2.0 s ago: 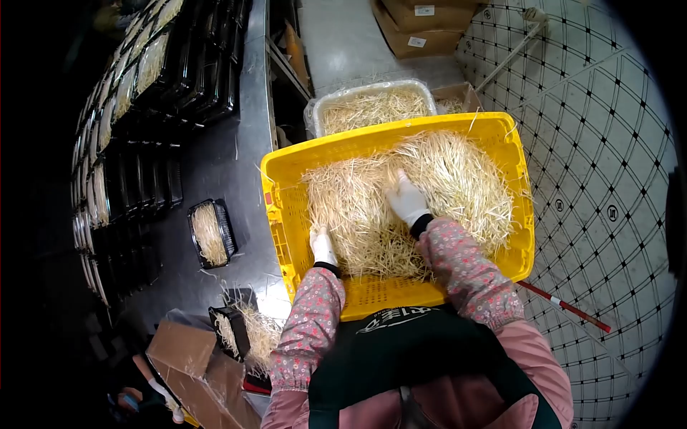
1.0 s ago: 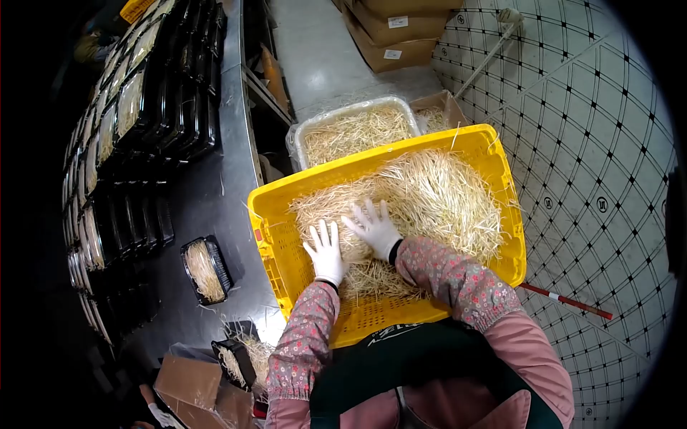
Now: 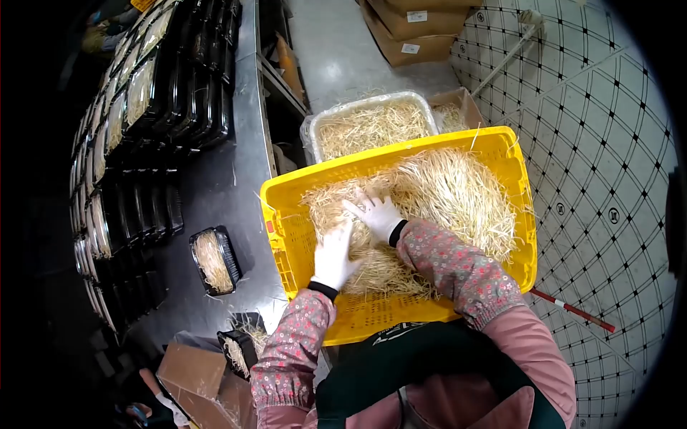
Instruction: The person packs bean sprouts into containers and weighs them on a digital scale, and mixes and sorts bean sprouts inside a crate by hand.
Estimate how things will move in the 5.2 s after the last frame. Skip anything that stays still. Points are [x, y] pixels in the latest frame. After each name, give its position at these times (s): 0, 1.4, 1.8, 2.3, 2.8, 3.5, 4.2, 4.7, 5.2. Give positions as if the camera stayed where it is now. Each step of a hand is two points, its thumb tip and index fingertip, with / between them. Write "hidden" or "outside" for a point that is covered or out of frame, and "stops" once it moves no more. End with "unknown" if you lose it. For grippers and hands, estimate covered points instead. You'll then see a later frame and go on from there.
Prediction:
black plastic tray: [237, 352] [237, 352] [237, 352] [236, 354] [245, 379] outside outside outside outside
handful of bean sprouts: hidden hidden hidden [359, 251] [364, 245] outside outside outside outside
left hand: [360, 264]/[348, 222] [292, 309]/[289, 298] [227, 382]/[216, 382] [238, 371]/[240, 371] [247, 396]/[250, 398] outside outside stops
right hand: [375, 237]/[347, 199] [351, 266]/[345, 211] [368, 238]/[356, 196] [372, 265]/[358, 230] [372, 269]/[363, 232] outside outside outside outside

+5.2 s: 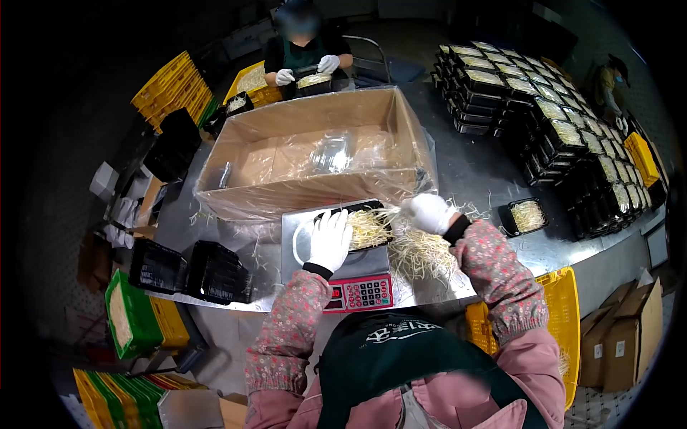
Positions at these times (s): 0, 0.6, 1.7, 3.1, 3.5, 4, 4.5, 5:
clear plastic lid: hidden hidden hidden hidden [364, 155] [373, 148] [327, 209] [354, 225]
handful of bean sprouts: [366, 227] [352, 228] [358, 224] [366, 219] [366, 221] [350, 227] stops
left hand: [350, 230]/[344, 213] [332, 229]/[313, 203] [346, 231]/[340, 212] [372, 235]/[355, 204] [371, 235]/[357, 206] [311, 218]/[299, 201] [286, 219]/[272, 198] [320, 220]/[315, 216]
right hand: [408, 214]/[407, 212] [386, 231]/[392, 188] [371, 234]/[370, 224] [359, 160]/[369, 136] [376, 164]/[381, 160] [395, 141]/[391, 136] [373, 218]/[352, 184] [374, 201]/[376, 197]

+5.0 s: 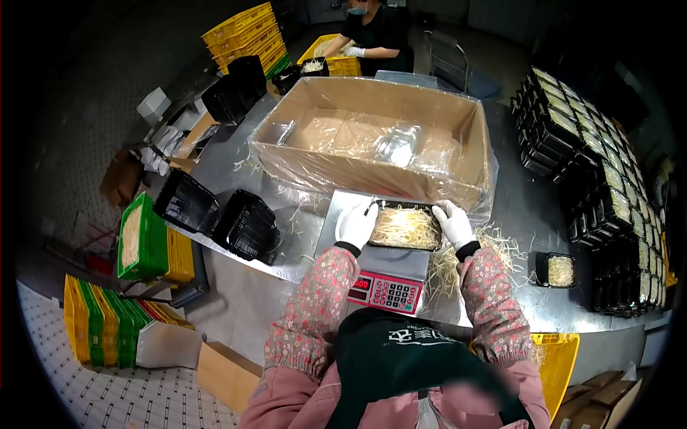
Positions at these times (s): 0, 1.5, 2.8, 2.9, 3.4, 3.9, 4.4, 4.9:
black plastic tray: [406, 226] [400, 229] [403, 224] [403, 224] [403, 224] [403, 224] [424, 245] [574, 264]
clear plastic lid: [406, 224] [400, 227] [403, 222] [403, 222] [403, 222] [403, 222] [425, 244] [575, 263]
handful of bean sprouts: [406, 227] [399, 230] [403, 225] [403, 225] [403, 225] [403, 225] [424, 245] [574, 263]
left hand: [375, 208]/[371, 203] [369, 238]/[367, 241] [397, 242]/[405, 253] [396, 243]/[405, 254] [395, 241]/[404, 253] [395, 240]/[403, 251] [409, 254]/[409, 262] [411, 241]/[416, 246]
right hand: [434, 208]/[436, 204] [432, 248]/[440, 252] unknown

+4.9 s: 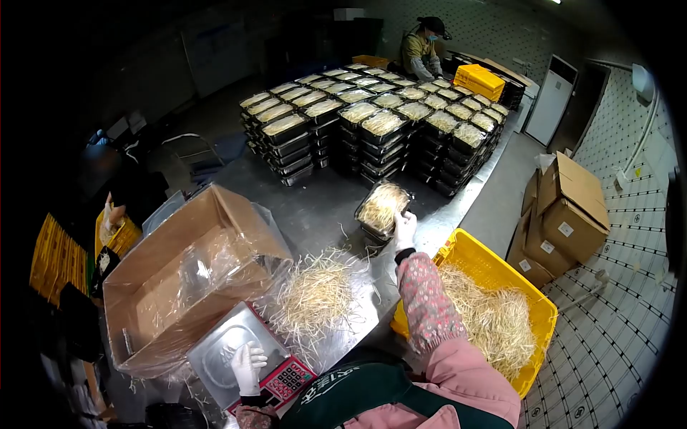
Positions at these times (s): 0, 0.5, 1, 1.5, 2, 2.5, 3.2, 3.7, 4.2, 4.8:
black plastic tray: hidden hidden hidden hidden [132, 405] [325, 272] stops
left hand: [246, 346]/[255, 344] [207, 379]/[209, 374] [190, 412]/[186, 409] outside [147, 415]/[149, 416] [318, 298]/[322, 291] [439, 312]/[440, 302] [447, 313]/[443, 306] [448, 290]/[449, 284] [451, 301]/[458, 285]
right hand: [395, 213]/[400, 212] [395, 241]/[407, 235] [340, 237]/[349, 222] [306, 260]/[303, 251] [339, 275]/[340, 262] [406, 367]/[409, 351] [485, 316]/[501, 299] [496, 317]/[505, 299] [521, 298]/[525, 279] [472, 303]/[480, 288]

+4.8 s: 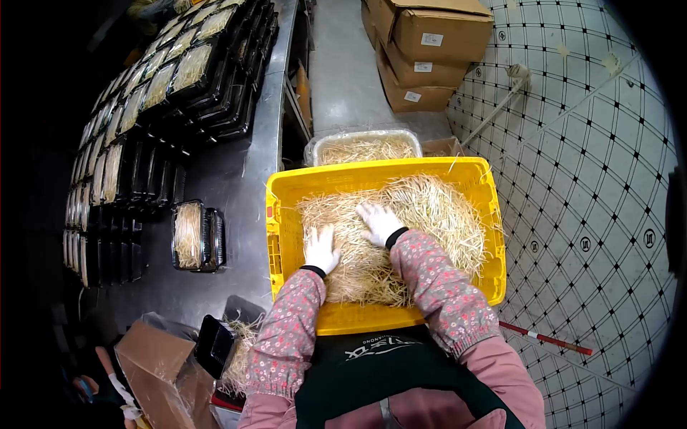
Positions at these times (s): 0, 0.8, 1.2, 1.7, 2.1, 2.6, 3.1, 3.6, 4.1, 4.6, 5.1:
black plastic tray: [214, 345] [214, 345] [214, 345] [214, 345] [214, 345] [214, 345] [214, 345] [212, 343] [215, 340] [215, 343] [209, 404]
handful of bean sprouts: hidden hidden hidden hidden hidden hidden hidden [342, 252] [347, 248] [343, 248] [299, 321]
left hand: [338, 250]/[332, 225] [353, 307]/[336, 263] [348, 268]/[332, 260] [338, 285]/[344, 258] [351, 265]/[337, 217] [349, 262]/[346, 243] [286, 281]/[283, 269] [205, 360]/[188, 365] [207, 360]/[210, 362] [200, 370]/[200, 366] [222, 423]/[197, 424]
right hand: [363, 234]/[360, 208] [373, 290]/[360, 247] [374, 254]/[364, 238] [360, 240]/[348, 213] [379, 253]/[364, 214] [371, 211]/[374, 200] [339, 247]/[347, 214] [356, 265]/[342, 228] [361, 264]/[350, 224] [351, 277]/[342, 236] [228, 398]/[210, 393]

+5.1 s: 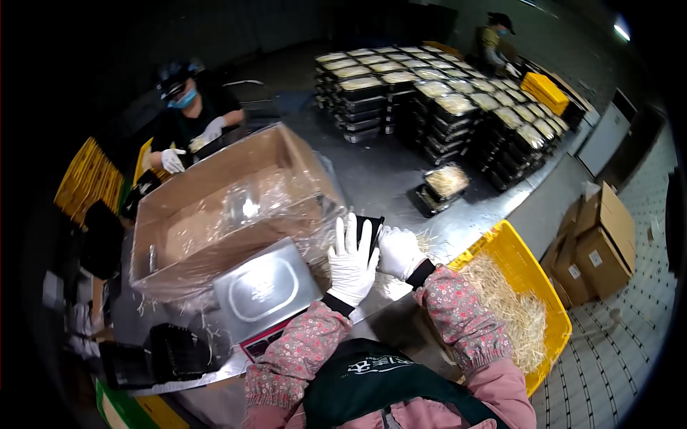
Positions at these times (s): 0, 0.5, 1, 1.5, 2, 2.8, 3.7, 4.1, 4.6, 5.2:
black plastic tray: [365, 234] [271, 273] [278, 272] stops
clear plastic lid: hidden hidden hidden hidden hidden hidden [266, 197] [242, 242] [278, 271] [277, 271]
handful of bean sprouts: [442, 287] [372, 280] [290, 267] [289, 266] [281, 273] stops
left hand: [371, 250]/[362, 222] [274, 284]/[250, 260] [275, 279]/[264, 261] [275, 274]/[262, 258] [219, 301]/[201, 284] [290, 289]/[266, 257] [246, 276]/[232, 264] [193, 262]/[213, 251] [244, 275]/[240, 271] [256, 297]/[253, 294]
right hand: [386, 251]/[381, 233] [276, 286]/[265, 269] [305, 263]/[291, 246] [313, 234]/[313, 232] [365, 233]/[363, 231] [279, 265]/[275, 236] [276, 190]/[278, 186] [283, 233]/[269, 234] [291, 242]/[295, 238] [308, 266]/[315, 262]

